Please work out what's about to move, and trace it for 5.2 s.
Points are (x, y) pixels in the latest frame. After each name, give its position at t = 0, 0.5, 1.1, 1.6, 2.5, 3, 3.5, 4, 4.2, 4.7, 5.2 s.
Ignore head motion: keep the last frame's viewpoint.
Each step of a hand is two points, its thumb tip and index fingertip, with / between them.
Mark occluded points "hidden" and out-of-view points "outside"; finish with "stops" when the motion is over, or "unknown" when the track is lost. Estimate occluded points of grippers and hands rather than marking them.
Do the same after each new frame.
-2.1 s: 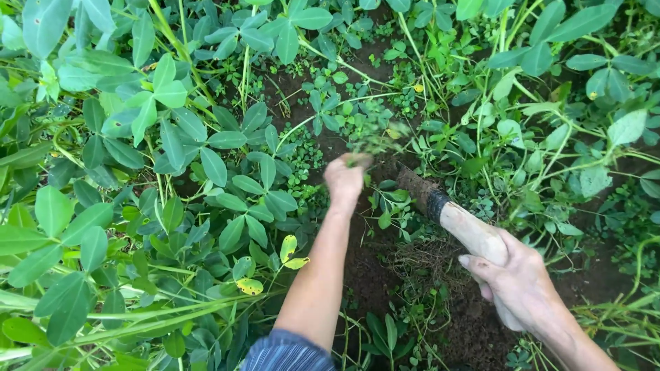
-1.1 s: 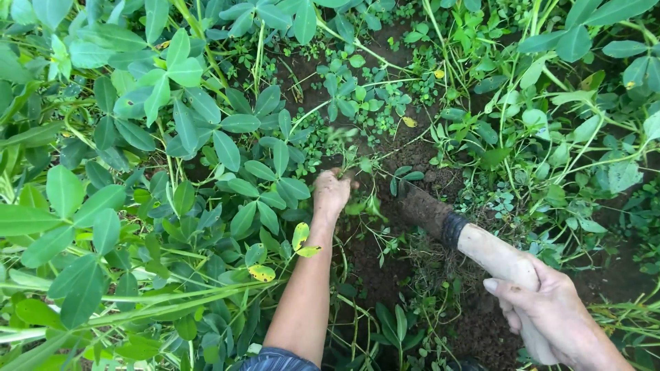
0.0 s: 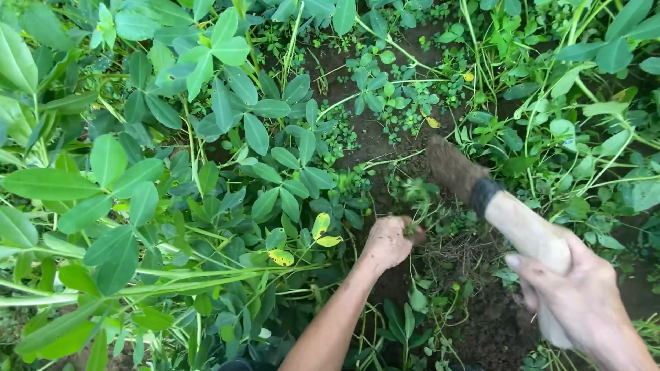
weeding knife with pale wooden handle: (505, 212) (499, 194) (445, 202) (469, 177) (474, 201) (468, 197) (435, 208) (424, 179) (468, 145) (467, 233) (494, 227)
small handful of weeds: (415, 204) (394, 161) (370, 175) (367, 165) (395, 141) (336, 152) (274, 208) (338, 208) (404, 222) (420, 137) (419, 149)
left hand: (417, 229)/(415, 226) (374, 182)/(374, 176) (372, 212)/(372, 209) (363, 186)/(363, 183) (399, 163)/(391, 163) (343, 165)/(348, 165) (272, 204)/(277, 199) (358, 233)/(365, 236) (387, 233)/(394, 236) (412, 153)/(398, 147) (394, 163)/(398, 164)
right hand: (510, 266)/(525, 245) (502, 234)/(514, 213) (444, 232)/(456, 217) (469, 214)/(479, 199) (473, 231)/(483, 220) (465, 228)/(474, 216) (443, 249)/(456, 223) (449, 218)/(439, 176) (475, 191)/(489, 147) (485, 275)/(487, 242) (506, 267)/(509, 241)

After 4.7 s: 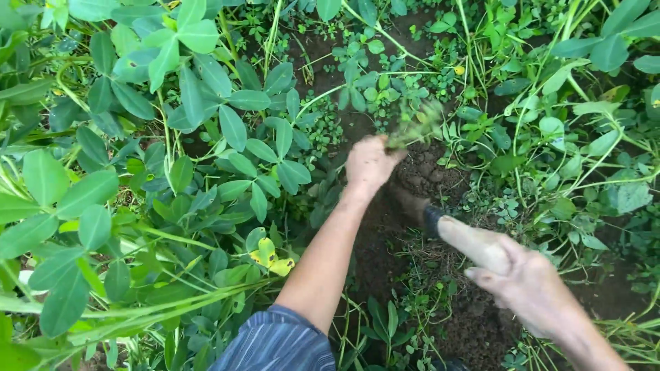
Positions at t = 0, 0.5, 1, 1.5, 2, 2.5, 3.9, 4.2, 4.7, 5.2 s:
weeding knife with pale wooden handle: (456, 233) (483, 227) (477, 179) (449, 172) (439, 162) (416, 188) (366, 174) (367, 175) (404, 196) (378, 197)
small handful of weeds: (410, 132) (409, 144) (375, 95) (399, 97) (411, 96) (347, 102) (334, 125) (338, 126) (317, 144) (296, 115)
left hand: (402, 149)/(388, 142) (384, 158)/(388, 159) (375, 131)/(359, 111) (408, 130)/(394, 98) (394, 115)/(395, 103) (343, 112)/(350, 119) (337, 144)/(317, 138) (318, 150)/(306, 149) (305, 150)/(310, 151) (304, 128)/(309, 112)
right hand: (472, 276)/(475, 242) (494, 268)/(497, 241) (477, 211)/(482, 201) (455, 186)/(452, 190) (430, 180)/(434, 178) (418, 230)/(435, 192) (363, 190)/(370, 193) (359, 190)/(365, 193) (403, 236)/(415, 207) (373, 226)/(389, 204)

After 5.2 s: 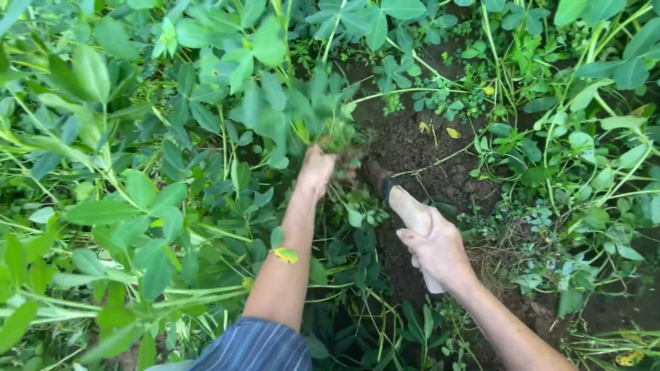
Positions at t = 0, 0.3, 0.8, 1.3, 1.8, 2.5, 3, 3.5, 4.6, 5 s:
weeding knife with pale wooden handle: (404, 204) (426, 223) (459, 237) (466, 234) (467, 232) (457, 236) (457, 238) (482, 237) (554, 293) (439, 241)
small handful of weeds: (330, 132) (355, 162) (391, 205) (371, 186) (322, 162) (362, 187) (355, 197) (375, 173) hidden hidden
large bundle of leafy pulled weeds: (583, 188) (583, 188) (583, 188) (583, 188) (583, 188) (583, 188) (583, 188) (583, 188) (495, 166) (345, 138)
left hand: (337, 144)/(342, 130) (351, 175)/(353, 170) (377, 216)/(380, 203) (367, 215)/(368, 210) (311, 177)/(312, 177) (332, 194)/(332, 182) (347, 208)/(328, 204) (360, 194)/(360, 182) (479, 228)/(438, 203) (363, 195)/(334, 185)
right hand: (401, 230)/(415, 211) (424, 252)/(444, 233) (456, 263)/(472, 250) (463, 260)/(475, 248) (465, 259)/(476, 246) (457, 263)/(467, 248) (455, 264)/(467, 252) (485, 267)/(492, 246) (546, 339)/(558, 317) (452, 303)/(460, 239)

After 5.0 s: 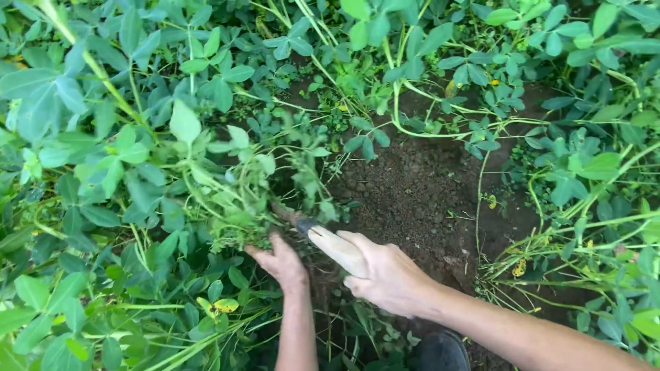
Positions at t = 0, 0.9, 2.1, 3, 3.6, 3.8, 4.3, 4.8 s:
weeding knife with pale wooden handle: (326, 241) outside outside (646, 168) (633, 161) (639, 156) (640, 152) (623, 162)
large bundle of leafy pulled weeds: (242, 185) (234, 171) (234, 171) (234, 171) (234, 171) (234, 171) hidden hidden
trailing peanut vine: (443, 129) (443, 129) (443, 129) (443, 129) (443, 129) (443, 129) (468, 93) (424, 122)
left hand: (275, 228)/(249, 229) (464, 206)/(466, 190) (517, 186)/(530, 165) (526, 187)/(537, 165) (516, 184)/(532, 169) (508, 184)/(526, 165) (476, 112)/(485, 113) (425, 116)/(429, 109)
right hand: (351, 287)/(343, 232) (644, 269)/(653, 261) (655, 204)/outside (642, 196)/(658, 168) (636, 190)/(656, 180) (640, 180)/(656, 172) (644, 146)/(651, 169) (612, 191)/(644, 162)

